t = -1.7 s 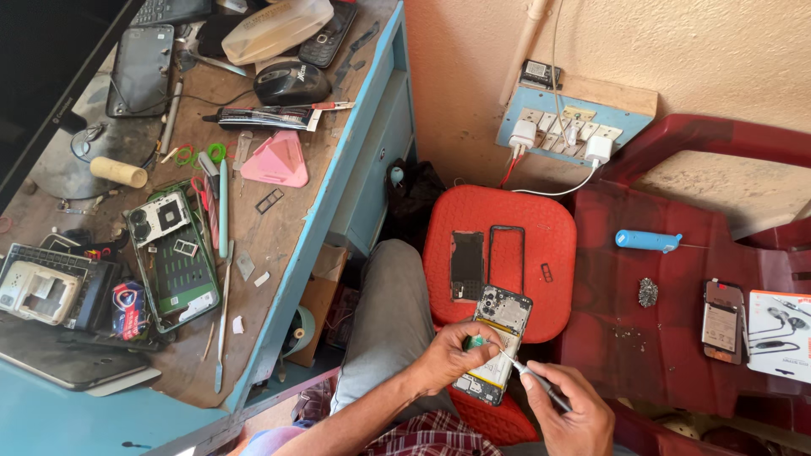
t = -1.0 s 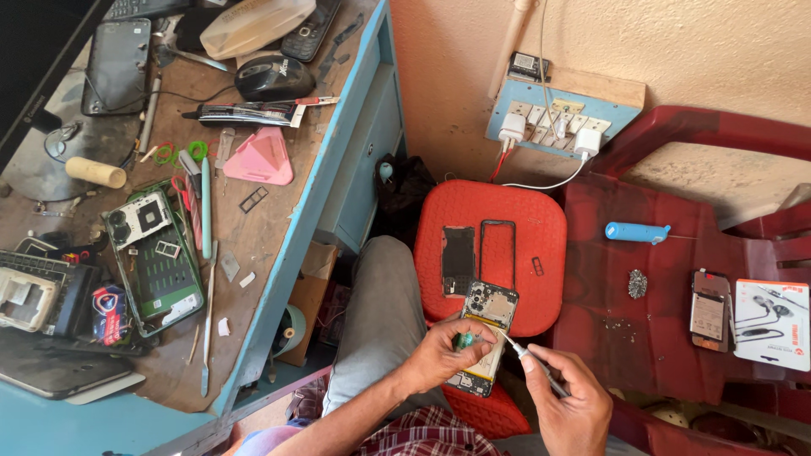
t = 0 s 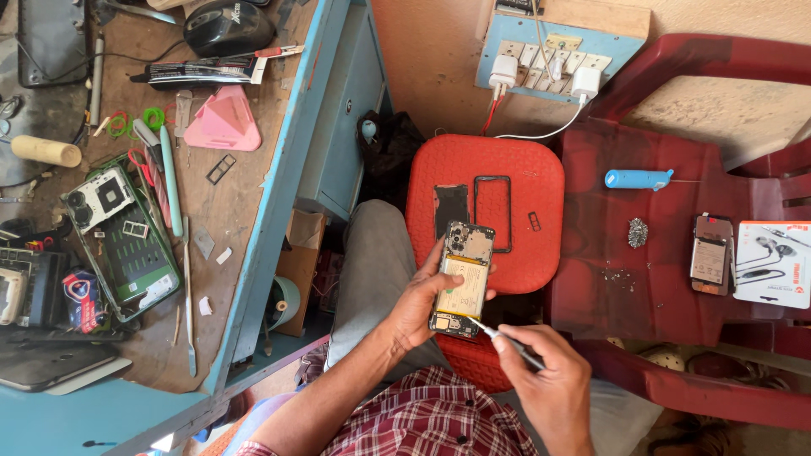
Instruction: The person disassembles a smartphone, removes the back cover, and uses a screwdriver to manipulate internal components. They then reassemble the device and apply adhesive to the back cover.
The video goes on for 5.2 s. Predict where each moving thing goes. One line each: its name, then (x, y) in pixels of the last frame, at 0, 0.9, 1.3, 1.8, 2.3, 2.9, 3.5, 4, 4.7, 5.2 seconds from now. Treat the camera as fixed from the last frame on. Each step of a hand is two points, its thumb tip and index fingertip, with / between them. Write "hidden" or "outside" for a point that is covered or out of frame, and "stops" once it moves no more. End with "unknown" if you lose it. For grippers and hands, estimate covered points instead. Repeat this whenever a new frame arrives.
small silver screwdriver: (508, 343) (475, 343) (474, 342) (473, 345) (473, 346) (469, 344) (467, 345) (465, 343) (463, 343) (471, 335)
left hand: (460, 280)/(461, 229) (449, 271)/(467, 240) (453, 274)/(457, 235) (451, 270)/(465, 236) (454, 274)/(465, 239) (454, 277)/(464, 238) (454, 279)/(465, 239) (452, 278)/(464, 237) (446, 276)/(461, 249) (442, 285)/(463, 250)
right hand: (499, 339)/(504, 324) (462, 341)/(468, 324) (456, 347)/(470, 325) (457, 346)/(469, 333) (460, 337)/(464, 331) (454, 341)/(464, 334) (452, 341)/(458, 328) (451, 341)/(460, 332) (450, 345)/(459, 324) (470, 333)/(463, 328)

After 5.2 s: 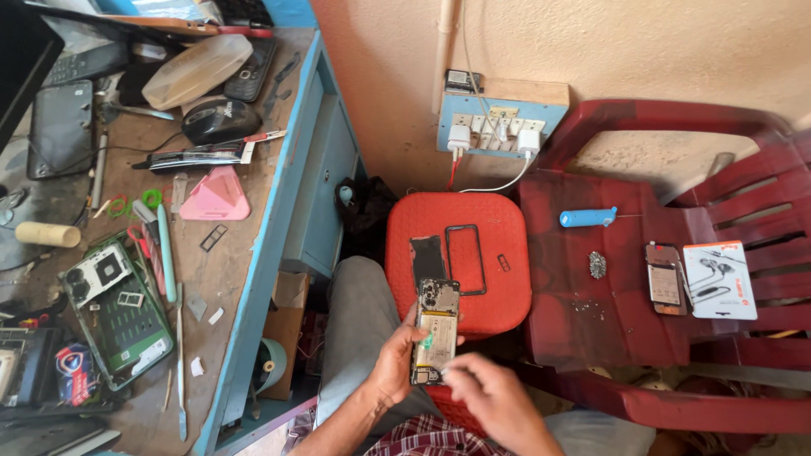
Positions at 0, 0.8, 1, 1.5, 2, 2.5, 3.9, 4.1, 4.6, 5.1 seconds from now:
opened smartphone with exposed battery: (435, 332) (416, 337) (413, 337) (408, 338) (410, 334) (411, 337) (417, 322) stops
small silver screwdriver: (454, 377) (500, 287) (497, 289) (504, 280) (513, 287) (517, 290) (512, 323) (508, 327) (506, 328) (526, 319)
blue-black rectangular phone frame: (465, 260) (465, 260) (468, 260) (481, 256) (489, 254) (492, 256) (468, 272) (472, 269) (490, 266) (471, 267)
left hand: (422, 331)/(438, 296) (409, 343)/(422, 302) (404, 340)/(420, 301) (397, 339)/(415, 303) (401, 335)/(418, 300) (402, 333)/(419, 301) (402, 298)/(424, 289) (402, 300)/(423, 293) stops
right hand: (452, 375)/(446, 372) (486, 285)/(496, 291) (488, 285)/(497, 290) (493, 279)/(502, 284) (491, 285)/(494, 294) (493, 285)/(494, 287) (496, 304)/(506, 304) (496, 308)/(508, 306) (491, 307)/(503, 306) (500, 298)/(506, 299)

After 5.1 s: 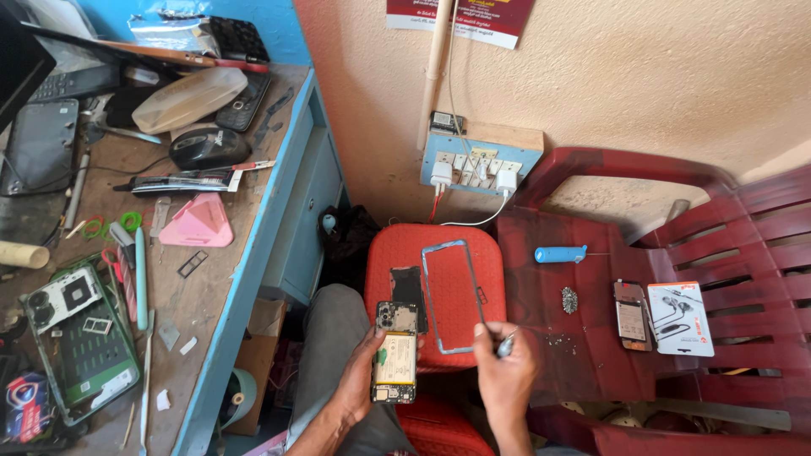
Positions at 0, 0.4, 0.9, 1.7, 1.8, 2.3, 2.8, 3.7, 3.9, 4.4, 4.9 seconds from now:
opened smartphone with exposed battery: (395, 352) (399, 350) (401, 352) (403, 351) (403, 351) (390, 342) (411, 331) (451, 302) stops
small silver screwdriver: (504, 347) (510, 346) (506, 346) (505, 346) (505, 346) (519, 352) (563, 375) (569, 381) (564, 376) (550, 370) (468, 402)
blue-black rectangular phone frame: (452, 296) (470, 293) (473, 295) (476, 294) (475, 294) (490, 297) (535, 315) (534, 321) (524, 319) (513, 310) (448, 322)
left hand: (380, 328)/(403, 324) (386, 328)/(408, 320) (389, 329)/(409, 320) (390, 328)/(409, 320) (391, 327)/(409, 318) (377, 321)/(385, 313) (409, 323)/(407, 305) (458, 307)/(430, 280) (456, 308)/(431, 284) (458, 305)/(469, 307) (455, 318)/(462, 322)
right hand: (480, 326)/(486, 327) (492, 324)/(492, 326) (488, 327)/(484, 329) (490, 329)/(482, 332) (491, 330)/(481, 331) (504, 332)/(504, 334) (545, 348)/(545, 350) (549, 357)/(550, 360) (545, 351)/(549, 353) (536, 343)/(546, 347) (446, 368)/(461, 366)

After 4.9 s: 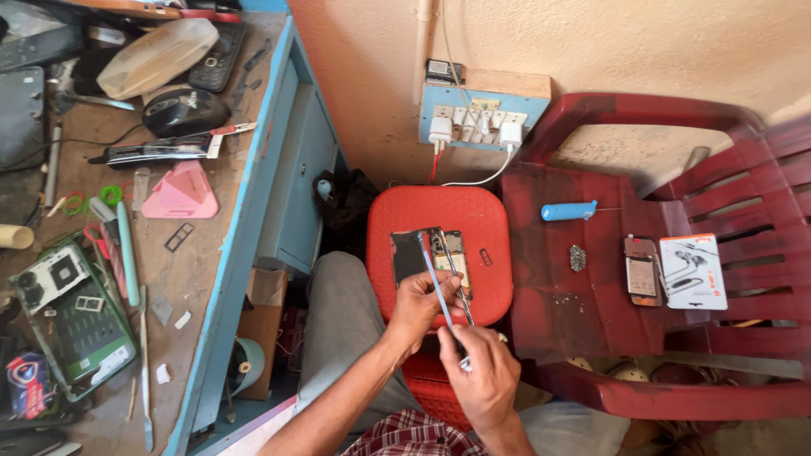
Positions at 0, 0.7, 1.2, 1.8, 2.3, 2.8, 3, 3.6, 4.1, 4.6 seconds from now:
small silver screwdriver: (466, 364) (495, 298) (483, 294) (480, 296) (481, 297) (480, 299) (479, 298) (482, 337) (482, 341) (469, 355)
blue-black rectangular phone frame: (446, 285) (447, 312) (444, 319) (425, 314) (432, 323) (429, 330) (433, 332) (407, 312) (406, 313) (416, 316)
left hand: (454, 280)/(461, 284) (455, 306)/(459, 310) (448, 314)/(450, 312) (440, 298)/(444, 308) (443, 300)/(443, 311) (443, 309)/(440, 313) (441, 305)/(440, 312) (436, 317)/(444, 328) (435, 321)/(442, 332) (438, 324)/(443, 332)
right hand: (444, 331)/(459, 328) (467, 287)/(464, 283) (455, 285)/(455, 276) (453, 287)/(450, 281) (453, 290)/(453, 283) (453, 295)/(450, 290) (451, 294)/(447, 290) (460, 319)/(456, 308) (461, 325)/(459, 317) (465, 335)/(455, 324)

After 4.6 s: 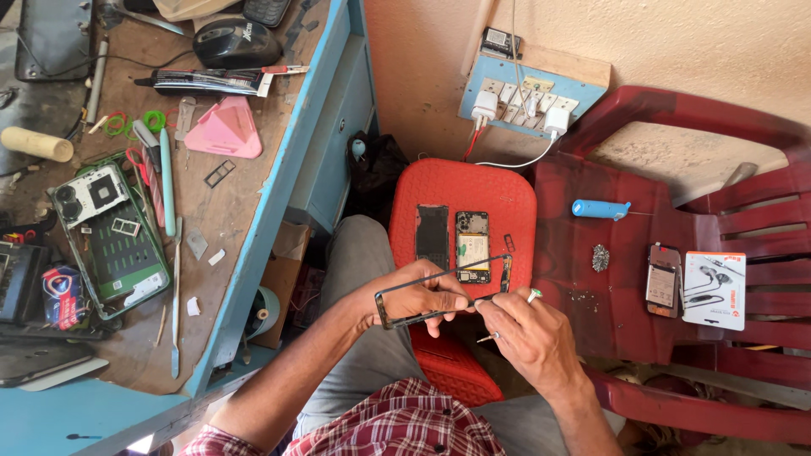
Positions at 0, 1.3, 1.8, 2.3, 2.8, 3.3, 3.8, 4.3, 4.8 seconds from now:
small silver screwdriver: (494, 336) (541, 300) (544, 255) (501, 250) (494, 244) (500, 251) stops
blue-black rectangular phone frame: (444, 291) (442, 299) (444, 295) (412, 277) (415, 274) (422, 263) (421, 261) (425, 266) (432, 257)
left hand: (465, 302)/(468, 311) (462, 305)/(462, 313) (438, 315)/(451, 330) (410, 293)/(423, 301) (404, 282)/(418, 292) (411, 276)/(417, 281) (411, 276)/(416, 283) (413, 275)/(419, 280) (428, 269)/(430, 275)
right hand: (490, 316)/(484, 304) (503, 281)/(508, 274) (493, 260)/(499, 255) (500, 262)/(508, 235) (493, 261)/(499, 249) (459, 267)/(488, 256) (452, 265)/(485, 256) (452, 264)/(489, 255) (481, 256)/(479, 258)

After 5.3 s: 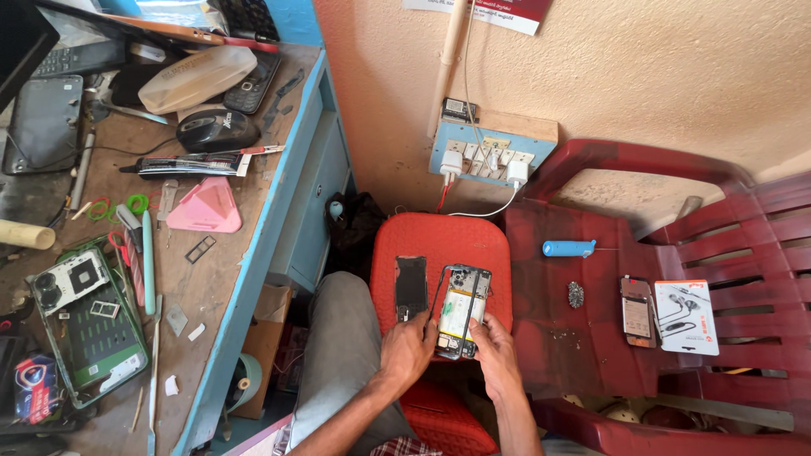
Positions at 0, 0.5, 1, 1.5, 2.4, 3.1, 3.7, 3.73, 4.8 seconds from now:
opened smartphone with exposed battery: (463, 314) (456, 314) (453, 315) (451, 322) (454, 379) (455, 396) (458, 420) (457, 422) (436, 398)
blue-black rectangular phone frame: (452, 312) (456, 313) (453, 314) (452, 322) (452, 379) (453, 397) (457, 422) (456, 423) (436, 399)
left hand: (433, 320)/(428, 320) (433, 319)/(439, 318) (432, 316)/(446, 313) (428, 317)/(445, 315) (438, 348)/(451, 342) (439, 357)/(455, 352) (437, 382)/(450, 372) (437, 383)/(450, 376) (415, 333)/(428, 341)
right hand: (473, 322)/(465, 317) (466, 326)/(459, 323) (481, 325)/(463, 314) (470, 341)/(464, 328) (490, 352)/(475, 340) (489, 379)/(480, 365) (487, 382)/(473, 373) (484, 384)/(470, 376) (457, 406)/(450, 383)

